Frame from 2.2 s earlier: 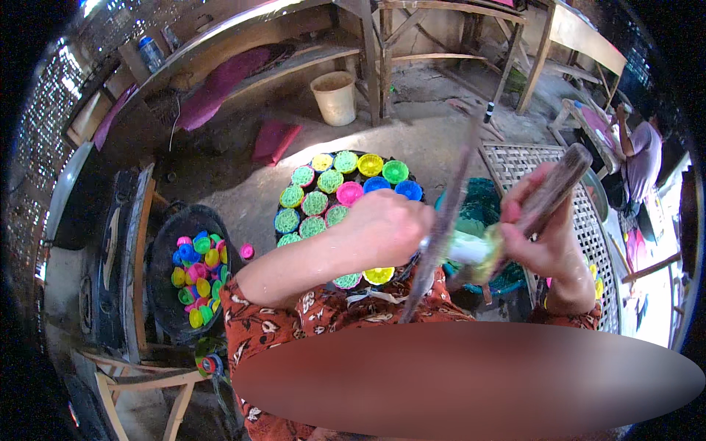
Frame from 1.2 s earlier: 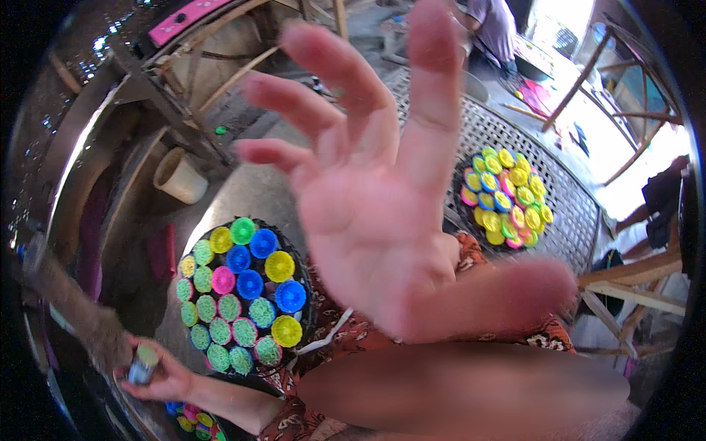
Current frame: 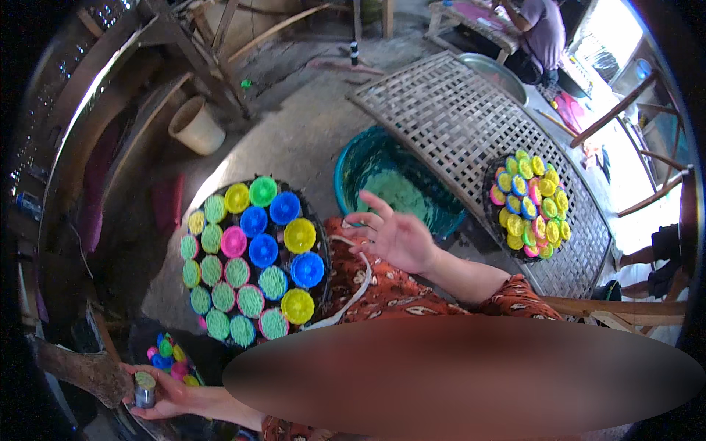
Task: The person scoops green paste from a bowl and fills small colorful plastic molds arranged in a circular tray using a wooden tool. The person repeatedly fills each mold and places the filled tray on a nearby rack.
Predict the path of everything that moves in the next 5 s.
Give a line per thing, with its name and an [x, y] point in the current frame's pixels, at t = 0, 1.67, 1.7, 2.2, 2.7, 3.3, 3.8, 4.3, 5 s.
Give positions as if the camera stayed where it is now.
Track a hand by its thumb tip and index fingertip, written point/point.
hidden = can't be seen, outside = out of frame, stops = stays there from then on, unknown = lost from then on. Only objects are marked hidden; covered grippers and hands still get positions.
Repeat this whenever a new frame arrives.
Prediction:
wooden press handle with metal barrel: [139, 389] [127, 425] [128, 418] [333, 171] [353, 168] [339, 166] [295, 161] [312, 163] [291, 152]
wooden press handle with pale plunger: [94, 375] [162, 382] [165, 375] hidden hidden hidden [336, 214] [349, 209] [336, 209]
paste-covered wooden spatula: hidden [397, 214] [400, 213] [460, 133] [428, 149] [412, 149] [420, 114] [409, 142] [428, 139]
left hand: [132, 405]/[119, 388] [126, 427]/[119, 407] [126, 423]/[116, 398] [346, 181]/[332, 155] [364, 181]/[347, 152] [348, 175]/[334, 148] [315, 168]/[306, 141] [327, 170]/[317, 152] [312, 164]/[302, 144]
right hand: [388, 233]/[359, 211] [391, 215]/[397, 214] [394, 214]/[401, 214] [486, 151]/[468, 146] [405, 163]/[384, 150] [443, 133]/[451, 121] [450, 119]/[459, 100] [435, 135]/[449, 112] [451, 134]/[451, 121]

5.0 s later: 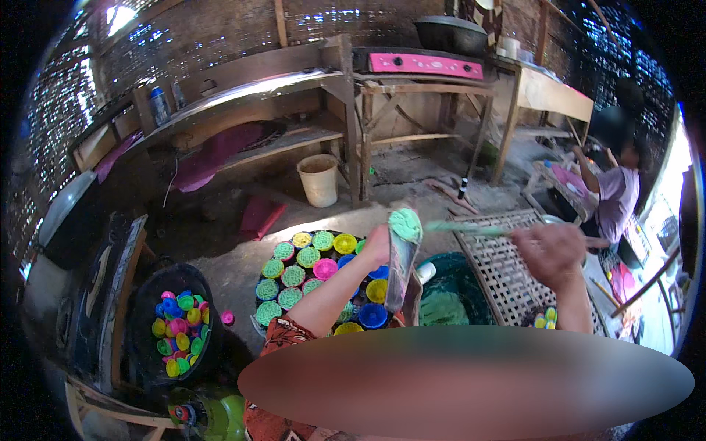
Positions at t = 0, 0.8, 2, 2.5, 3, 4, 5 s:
wooden press handle with metal barrel: [404, 234] [409, 232] [330, 203] [320, 295] [331, 295] [220, 375] [231, 362]
wooden press handle with pale plunger: [414, 289] [424, 280] [401, 265] [423, 268] [355, 279] [195, 384] [198, 363]
paste-covered wooden spatula: [503, 233] [454, 257] hidden [442, 338] stops
left hand: [415, 249]/[413, 232] [412, 230]/[412, 222] [359, 217]/[364, 205] [336, 308]/[343, 262] [347, 317]/[344, 277] [178, 353]/[184, 332] [207, 353]/[225, 320]
right hand: [514, 244]/[516, 233] [464, 264]/[472, 260] [461, 298]/[449, 286] [454, 277]/[413, 238] [371, 335]/[354, 288] [388, 254]/[390, 261] [385, 308]/[382, 311]

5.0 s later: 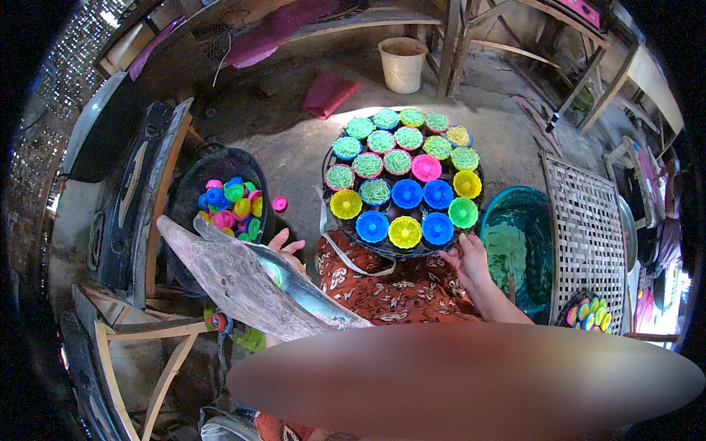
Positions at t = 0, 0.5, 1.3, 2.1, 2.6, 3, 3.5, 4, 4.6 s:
wooden press handle with metal barrel: [285, 282] [377, 207] [362, 180] [358, 180] [347, 178] [341, 188] [378, 201] [362, 199] [357, 202]
wooden press handle with pale plunger: [245, 284] [430, 181] [391, 137] [374, 145] [364, 150] [364, 158] [396, 167] [367, 171] [363, 179]
left hand: [256, 272]/[282, 228] [381, 228]/[382, 179] [260, 104]/[298, 75] [251, 118]/[280, 90] [243, 119]/[267, 94] [228, 108]/[263, 74] [267, 116]/[303, 88] [259, 127]/[288, 105] [260, 132]/[282, 114]
right hand: [464, 234]/[460, 236] [467, 227]/[426, 242] [440, 136]/[417, 185] [431, 152]/[424, 178] [406, 158]/[407, 163] [427, 167]/[417, 190] [460, 172]/[449, 210] [431, 181]/[437, 209] [427, 195]/[438, 212]

